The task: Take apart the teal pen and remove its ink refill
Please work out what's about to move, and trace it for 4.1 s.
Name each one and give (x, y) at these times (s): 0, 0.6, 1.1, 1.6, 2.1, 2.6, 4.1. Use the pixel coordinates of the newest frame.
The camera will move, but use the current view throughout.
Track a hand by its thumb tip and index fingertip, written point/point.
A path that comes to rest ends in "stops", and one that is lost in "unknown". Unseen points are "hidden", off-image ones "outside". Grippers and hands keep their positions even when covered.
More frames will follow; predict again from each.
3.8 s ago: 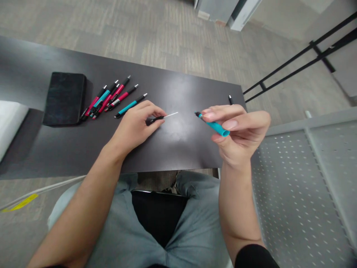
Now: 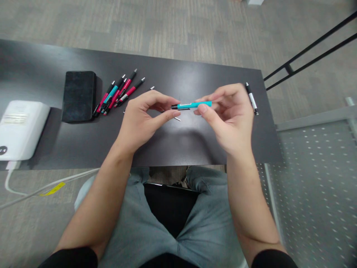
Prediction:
teal pen barrel: (192, 106) (184, 112) (185, 111) (186, 109) (187, 106) (195, 119) (219, 108)
left hand: (189, 117)/(177, 107) (185, 104)/(186, 107) (197, 117)/(187, 106) unknown
right hand: (182, 89)/(184, 89) (183, 106)/(175, 110) (186, 106)/(172, 111) (189, 98)/(175, 107) (183, 103)/(179, 107) (172, 130)/(183, 114) (196, 112)/(229, 93)

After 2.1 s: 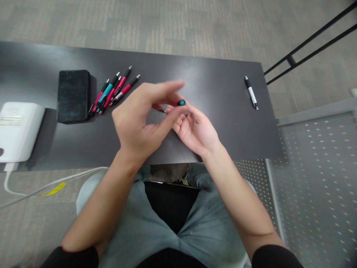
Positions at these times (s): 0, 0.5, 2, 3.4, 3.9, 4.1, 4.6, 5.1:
teal pen barrel: (181, 103) (191, 116) (214, 104) (193, 132) (194, 131) (195, 128) (174, 116) (168, 118)
left hand: (189, 107)/(188, 94) (191, 116)/(185, 110) (196, 132)/(189, 102) (199, 132)/(190, 123) (189, 127)/(192, 119) (192, 131)/(192, 109) (173, 113)/(174, 105) (164, 110)/(167, 110)
right hand: (179, 100)/(175, 104) (166, 128)/(178, 111) (190, 108)/(224, 87) (175, 140)/(181, 130) (128, 144)/(143, 104) (155, 145)/(169, 124) (172, 112)/(176, 108) (175, 114)/(170, 116)

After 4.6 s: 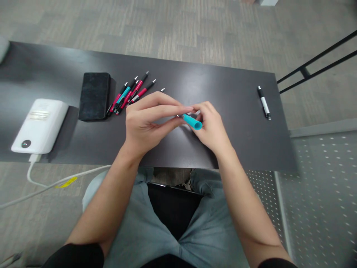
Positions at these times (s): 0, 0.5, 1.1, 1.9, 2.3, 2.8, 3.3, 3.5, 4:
teal pen barrel: (191, 121) (185, 123) (182, 112) (196, 114) (198, 121) (198, 126) stops
white ink refill: hidden hidden (202, 120) (226, 111) (275, 115) (256, 129) (241, 135) (217, 134) (208, 135)
left hand: (191, 119)/(191, 111) (181, 115)/(184, 115) (177, 117)/(177, 116) (203, 125)/(190, 122) (208, 128)/(194, 124) (205, 127)/(198, 125) (199, 124)/(196, 122) (197, 123)/(196, 122) (200, 129)/(197, 123)
right hand: (184, 116)/(188, 113) (185, 118)/(181, 120) (201, 124)/(208, 125) (213, 112)/(214, 113) (273, 97)/(245, 99) (260, 113)/(221, 107) (246, 135)/(201, 116) (219, 135)/(191, 113) (210, 147)/(208, 111)

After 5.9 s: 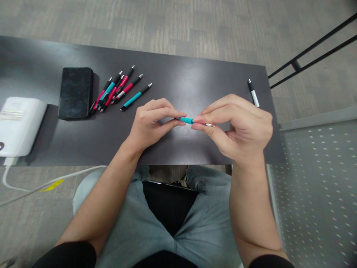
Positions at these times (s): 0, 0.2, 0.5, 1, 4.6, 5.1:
white ink refill: (199, 123) (196, 125) (196, 124) (195, 128) hidden (210, 133)
right hand: (190, 123)/(188, 127) (193, 121)/(188, 130) (181, 132)/(179, 129) (185, 126)/(191, 136) unknown

